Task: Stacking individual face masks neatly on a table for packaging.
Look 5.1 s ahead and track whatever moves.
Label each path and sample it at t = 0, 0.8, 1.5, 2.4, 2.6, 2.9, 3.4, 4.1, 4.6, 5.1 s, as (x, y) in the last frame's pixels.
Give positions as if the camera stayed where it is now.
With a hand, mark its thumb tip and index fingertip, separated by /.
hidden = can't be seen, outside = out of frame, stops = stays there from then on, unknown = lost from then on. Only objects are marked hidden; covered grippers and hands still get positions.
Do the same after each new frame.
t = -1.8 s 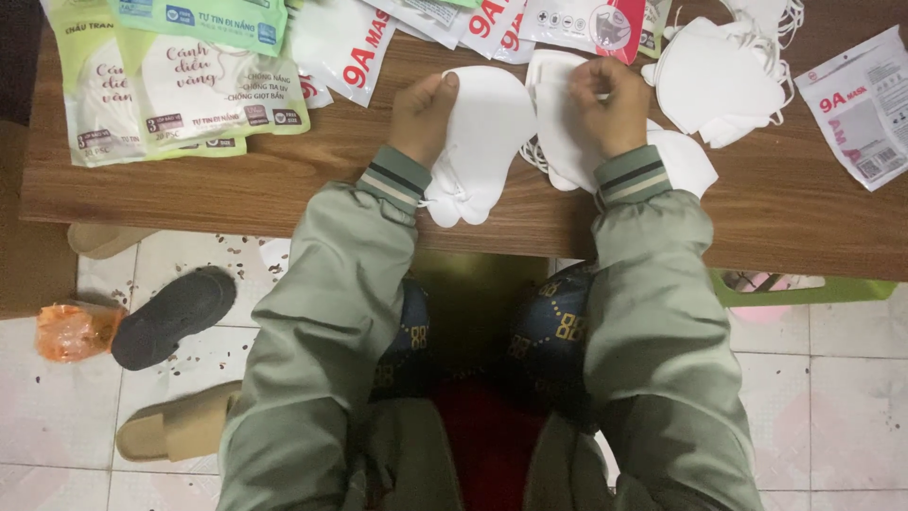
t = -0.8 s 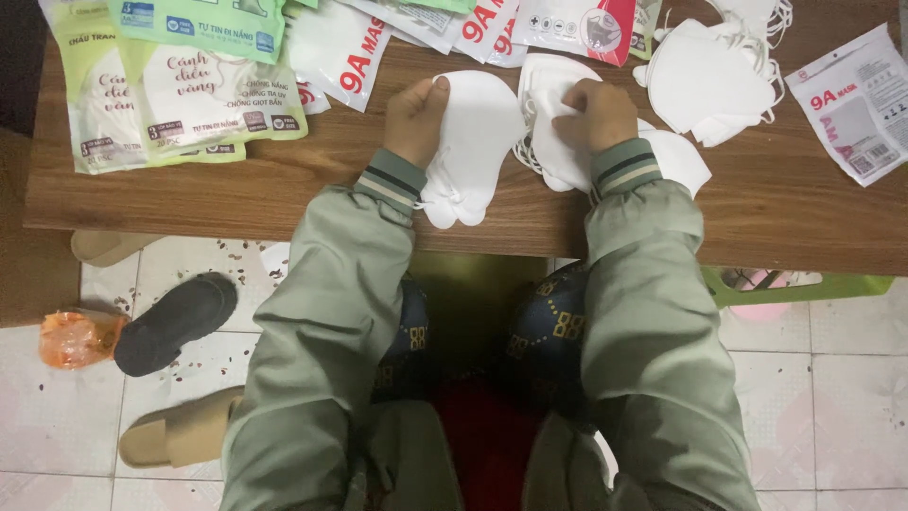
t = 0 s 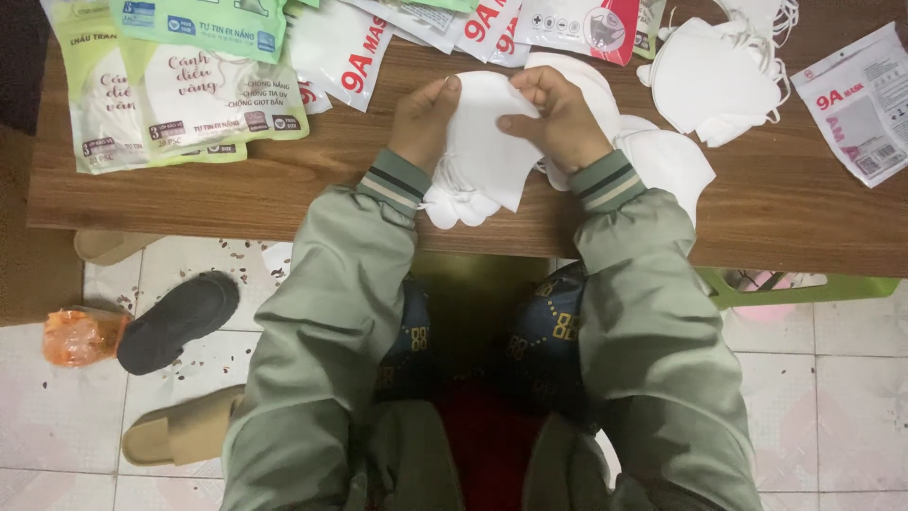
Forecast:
white folded face mask: (494, 139) (482, 134) (479, 135) (480, 137) (480, 137) (472, 135) hidden hidden hidden hidden
white folded face mask: (585, 88) (585, 88) (585, 88) (559, 116) (559, 115) (568, 81) (497, 140) (488, 143) stops
left hand: (454, 79)/(475, 87) (449, 82)/(456, 96) (450, 84)/(460, 92) (450, 84)/(462, 85) (450, 85)/(461, 91) (448, 84)/(456, 99) (459, 84)/(471, 88) (464, 85)/(476, 85) (471, 114)/(485, 93) (467, 115)/(480, 97)
right hand: (496, 124)/(510, 89) (561, 109)/(593, 63) (559, 115)/(593, 72) (556, 116)/(593, 72) (573, 110)/(586, 85) (612, 44)/(620, 48) (518, 96)/(524, 93) (498, 107)/(504, 89) (556, 75)/(557, 72) (565, 111)/(600, 69)

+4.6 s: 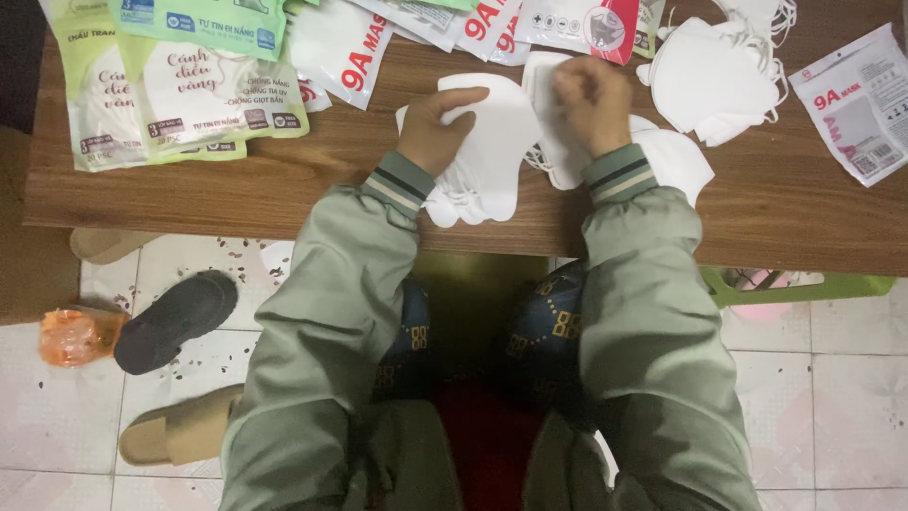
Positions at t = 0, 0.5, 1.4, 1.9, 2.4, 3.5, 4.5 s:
bunch of white face masks: (481, 148) (478, 147) (474, 150) (470, 149) (475, 150) (471, 134) (470, 128)
white folded face mask: (559, 119) (559, 119) (565, 122) hidden (486, 145) (474, 117) (472, 113)
white folded face mask: hidden hidden hidden hidden (569, 119) (555, 122) (568, 75)
left hand: (472, 114)/(485, 93) (467, 114)/(480, 96) (465, 119)/(480, 100) (466, 106)/(473, 102) (469, 100)/(475, 113) (441, 79)/(456, 92) (429, 72)/(426, 103)
right hand: (557, 75)/(558, 72) (564, 111)/(600, 69) (565, 115)/(595, 102) (562, 80)/(581, 56) (508, 99)/(517, 80) (560, 98)/(584, 72) (611, 34)/(615, 32)

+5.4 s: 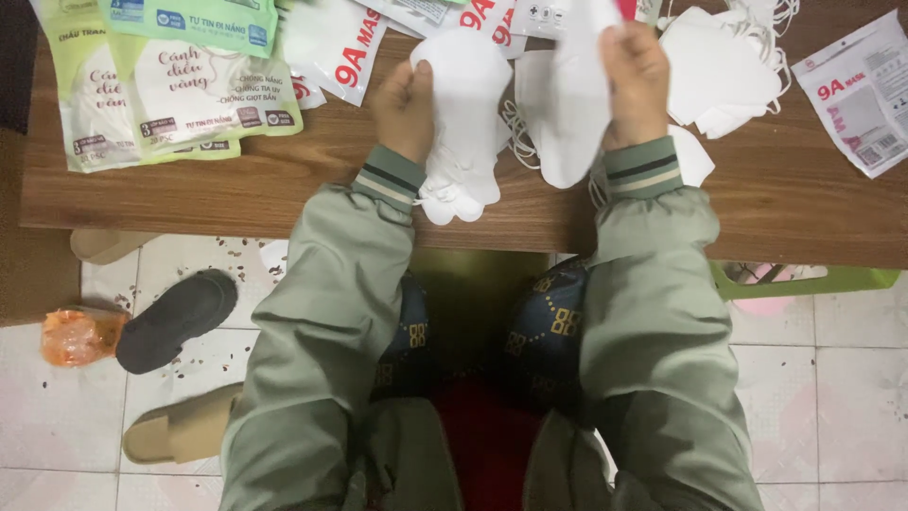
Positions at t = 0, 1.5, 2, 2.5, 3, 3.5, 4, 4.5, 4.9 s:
bunch of white face masks: (463, 121) (478, 132) (470, 134) (477, 131) (484, 133) stops
white folded face mask: (585, 78) (483, 126) (473, 125) hidden hidden hidden hidden hidden hidden
white folded face mask: (550, 125) (550, 125) (572, 72) (509, 122) (490, 129) stops
white folded face mask: hidden hidden hidden hidden (560, 116) (560, 116) (560, 116) (559, 118) (571, 90)
left hand: (423, 62)/(439, 63) (442, 74)/(455, 82) (435, 76)/(436, 99) (451, 75)/(443, 109) (450, 79)/(453, 106) (452, 80)/(470, 85) (453, 81)/(466, 97) stops
right hand: (601, 35)/(611, 32) (551, 115)/(585, 52) (615, 34)/(618, 30) (526, 79)/(533, 72) (556, 68)/(560, 64) (546, 110)/(599, 49) (549, 109)/(588, 62) (548, 116)/(587, 74) (599, 45)/(614, 37)

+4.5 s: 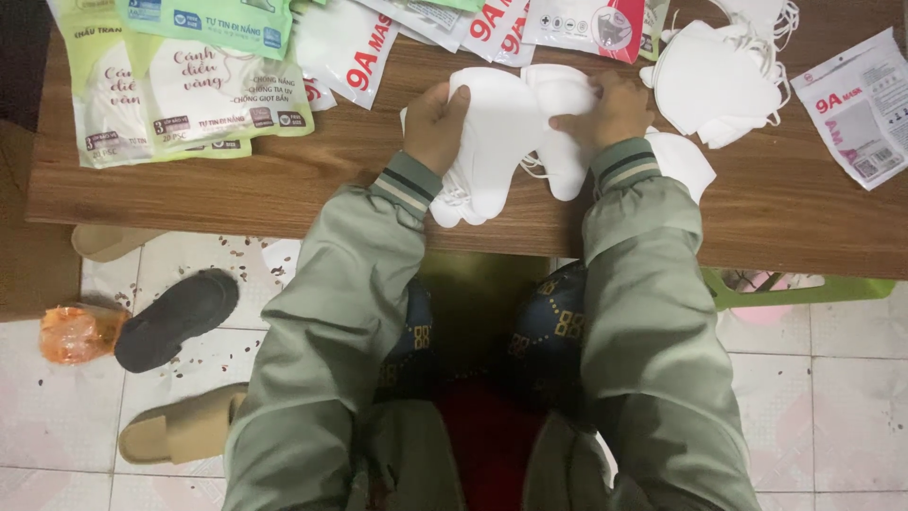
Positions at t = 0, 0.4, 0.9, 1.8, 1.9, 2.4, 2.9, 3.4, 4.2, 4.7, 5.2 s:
white folded face mask: (562, 125) (575, 98) (538, 125) (484, 150) (484, 151) (484, 139) hidden hidden hidden hidden hidden
white folded face mask: hidden hidden hidden (560, 120) (560, 121) (578, 100) (520, 119) (498, 129) (496, 125) (497, 124) (489, 132)
white folded face mask: hidden hidden hidden hidden hidden hidden hidden (568, 135) (568, 135) (572, 120) (616, 69)
left hand: (463, 88)/(476, 99) (460, 88)/(471, 98) (462, 96)/(474, 88) (465, 99)/(471, 107) (463, 100)/(470, 105) (457, 83)/(462, 85) (465, 76)/(471, 105) (465, 79)/(478, 100) (451, 72)/(466, 88) (451, 74)/(461, 99) (453, 82)/(441, 115)
right hand: (551, 123)/(590, 83) (604, 54)/(618, 47) (560, 76)/(561, 71) (563, 120)/(598, 76) (562, 120)/(601, 74) (604, 62)/(619, 46) (548, 76)/(553, 71) (539, 75)/(542, 76) (561, 118)/(596, 65) (561, 116)/(591, 68) (662, 22)/(661, 41)

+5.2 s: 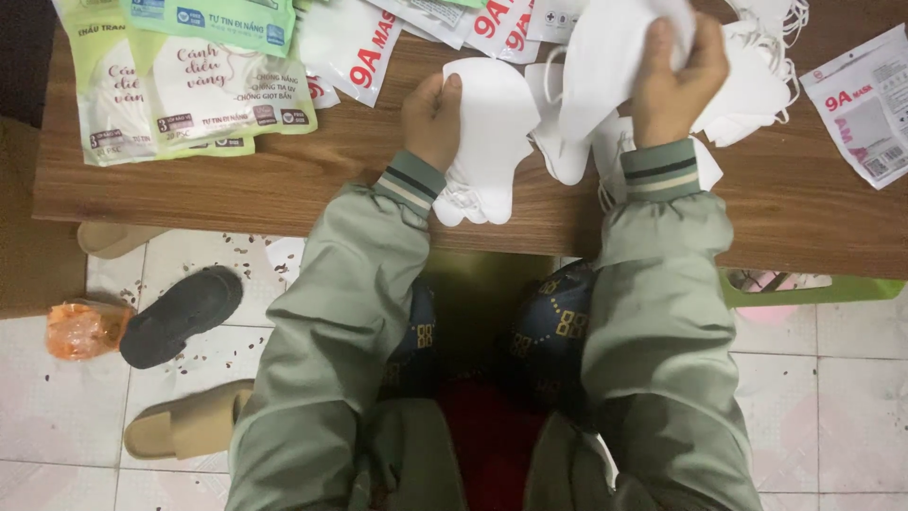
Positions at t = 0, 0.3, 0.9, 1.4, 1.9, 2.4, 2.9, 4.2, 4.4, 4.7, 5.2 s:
bunch of white face masks: (487, 136) (481, 140) (492, 136) (491, 136) (490, 140) (490, 137) (498, 127) (461, 79) (429, 64) (435, 68) (454, 91)
pile of white face masks: (468, 196) (468, 196) (468, 196) (468, 196) (468, 196) (468, 196) (468, 196) (468, 196) (468, 196) (472, 155) (497, 113)
white folded face mask: (613, 60) (556, 112) (500, 131) (495, 130) (493, 136) hidden hidden hidden hidden hidden hidden
white folded face mask: (562, 139) (562, 139) (562, 139) (562, 139) (573, 97) (533, 114) (508, 121) (467, 78) (432, 63) (431, 57) (430, 40)
left hand: (452, 77)/(441, 111) (459, 74)/(467, 101) (464, 78)/(477, 74) (458, 79)/(471, 87) (460, 94)/(444, 39) (472, 72)/(491, 85) (455, 77)/(471, 86) (400, 42)/(401, 31) (375, 48)/(369, 53) (380, 48)/(375, 51) (408, 57)/(412, 50)
right hand: (666, 14)/(665, 34) (563, 69)/(565, 62) (529, 78)/(533, 77) (561, 108)/(604, 73) (587, 77)/(599, 68) (534, 98)/(540, 65) (533, 85)/(549, 79) (548, 59)/(548, 59) (471, 130)/(474, 78) (438, 207)/(434, 139) (457, 132)/(465, 85)

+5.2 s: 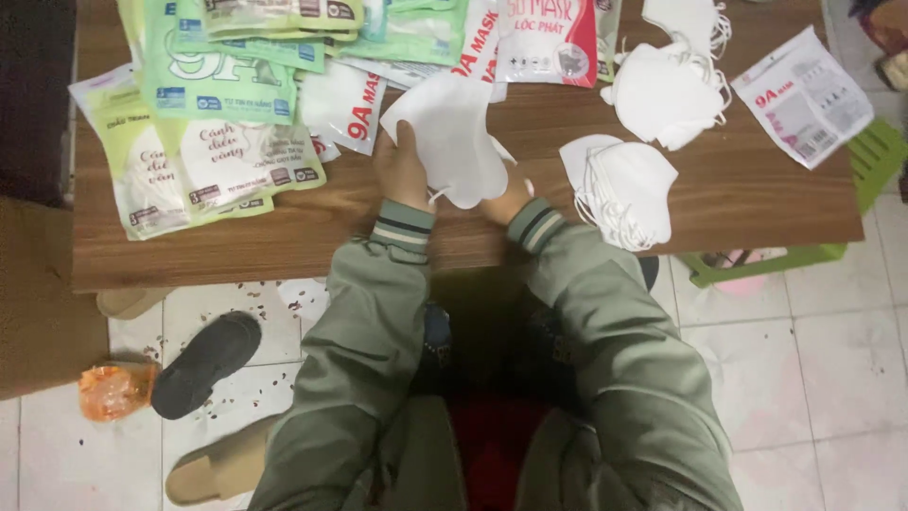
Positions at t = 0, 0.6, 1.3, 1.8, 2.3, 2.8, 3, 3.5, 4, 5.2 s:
bunch of white face masks: (447, 136) (493, 149) (488, 169) (499, 167) (483, 147) (499, 165) (496, 164) (501, 171) (498, 176) (504, 163)
pile of white face masks: (497, 168) (583, 149) (598, 142) stops
white folded face mask: (448, 135) (494, 148) (487, 167) (499, 166) (483, 146) hidden hidden hidden hidden hidden
white folded face mask: hidden hidden (595, 147) (597, 139) (644, 108) (508, 167) (503, 165) (509, 170) (507, 175) (519, 156)
left hand: (405, 115)/(406, 106) (449, 117)/(452, 112) (447, 136)/(453, 133) (461, 131)/(467, 126) (456, 114)/(461, 114) (468, 121)/(486, 123) (467, 120)/(486, 124) (474, 131)/(489, 130) (462, 126)/(478, 126) (476, 132)/(489, 135)
right hand: (455, 171)/(456, 131) (552, 190)/(562, 123) (583, 153)/(638, 101) (591, 143)/(622, 116) (643, 102)/(670, 99) (497, 135)/(517, 130) (494, 136)/(515, 132) (498, 131)/(515, 114) (512, 128)/(522, 130) (548, 98)/(553, 101)

